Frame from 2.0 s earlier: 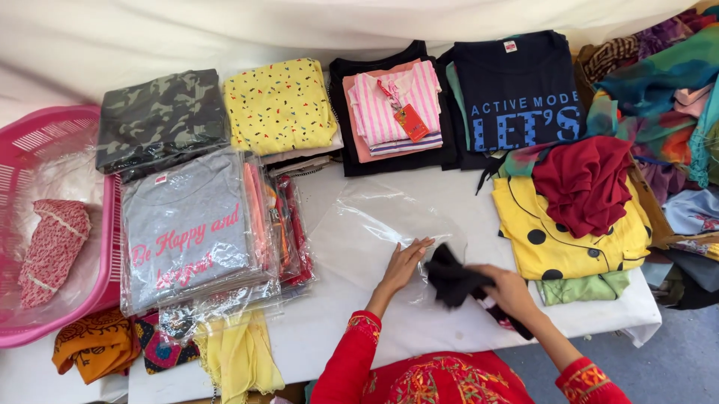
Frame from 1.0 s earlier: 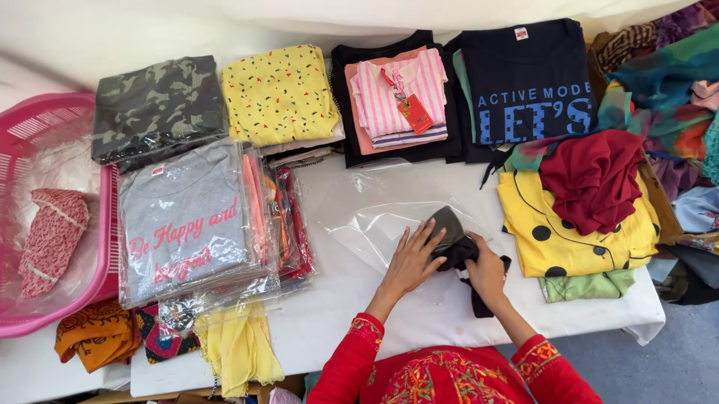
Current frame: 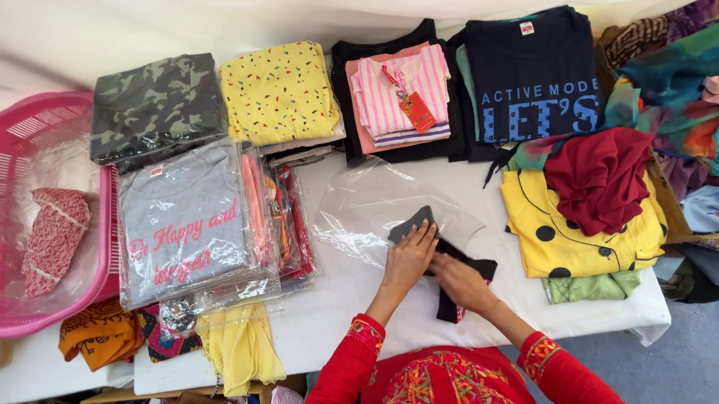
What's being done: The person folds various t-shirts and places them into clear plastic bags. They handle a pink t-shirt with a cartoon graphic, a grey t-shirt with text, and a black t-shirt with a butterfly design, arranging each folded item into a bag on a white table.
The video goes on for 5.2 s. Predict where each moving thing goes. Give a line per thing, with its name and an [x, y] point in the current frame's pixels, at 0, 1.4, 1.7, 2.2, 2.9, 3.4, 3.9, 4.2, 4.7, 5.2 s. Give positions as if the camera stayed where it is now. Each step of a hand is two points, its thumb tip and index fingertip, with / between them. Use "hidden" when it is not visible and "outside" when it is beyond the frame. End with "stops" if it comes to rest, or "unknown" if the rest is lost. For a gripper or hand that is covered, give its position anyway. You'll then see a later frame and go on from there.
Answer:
black butterfly t-shirt: [444, 258] [413, 226] [429, 234] [427, 228] [420, 243] [412, 229] [432, 253] [428, 252] [430, 240] [416, 234]
clear plastic bag: [395, 222] [404, 213] [421, 216] [429, 222] [417, 223] [415, 223] [433, 241] [428, 247] [433, 243] [420, 242]
left hand: [435, 241]/[432, 224] [438, 270]/[443, 248] [456, 281]/[461, 264] [408, 280]/[391, 266] [411, 284]/[396, 271] [435, 291]/[396, 270] [410, 315]/[408, 291] [413, 324]/[417, 298] [418, 324]/[424, 299] [422, 325]/[427, 298]
right hand: [437, 281]/[428, 265] [391, 242]/[389, 207] [395, 261]/[389, 227] [411, 227]/[420, 196] [402, 255]/[410, 213] [394, 240]/[400, 200] [417, 245]/[443, 227] [411, 257]/[412, 224] [411, 259]/[420, 218] [378, 259]/[371, 234]

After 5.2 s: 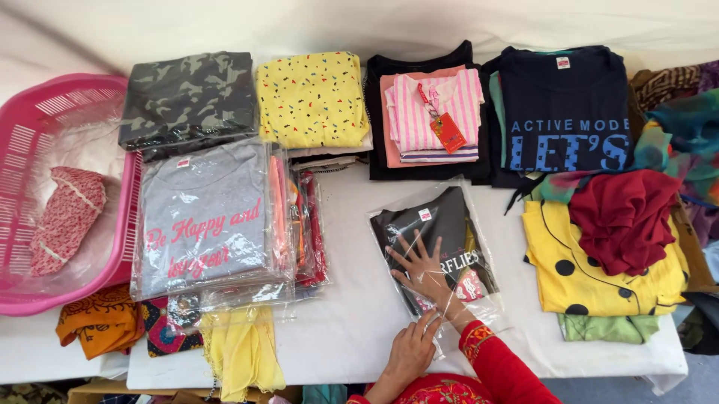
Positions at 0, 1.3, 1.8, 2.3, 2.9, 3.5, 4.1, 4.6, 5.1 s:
black butterfly t-shirt: [434, 251] [428, 241] [432, 243] [432, 243] [433, 248] [426, 247] [419, 257] [426, 261] [429, 261]
clear plastic bag: [436, 260] [432, 255] [436, 256] [437, 252] [437, 256] [428, 246] [421, 256] [427, 260] [431, 260]
left hand: [430, 345]/[438, 318] [431, 342]/[444, 321] [426, 339]/[438, 314] [436, 334]/[437, 316] [418, 313]/[409, 307] [389, 300]/[383, 290] [364, 314]/[364, 303] [381, 307]/[360, 294] [382, 300]/[363, 284]
right hand: [391, 272]/[387, 247] [418, 218]/[438, 190] [458, 313]/[462, 287] [481, 275]/[482, 252] [504, 274]/[500, 264] [502, 271]/[505, 265] [495, 293]/[488, 290] [482, 299]/[489, 287] [481, 297]/[482, 297]

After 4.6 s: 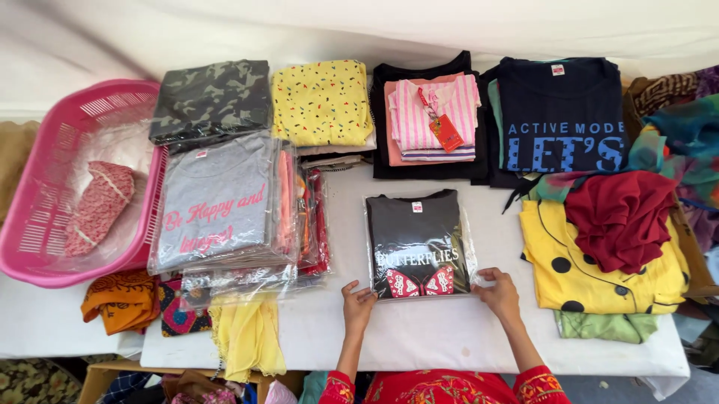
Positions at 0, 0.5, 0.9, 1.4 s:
black butterfly t-shirt: [418, 247] [420, 246] [388, 203] [214, 188]
clear plastic bag: [420, 248] [423, 247] [394, 203] [220, 192]
left hand: [375, 292]/[356, 281] [376, 283]/[359, 269] [322, 213]/[284, 184] [162, 235]/[138, 228]
right hand: [472, 285]/[479, 274] [471, 283]/[473, 285] [465, 229]/[468, 217] [269, 220]/[282, 201]

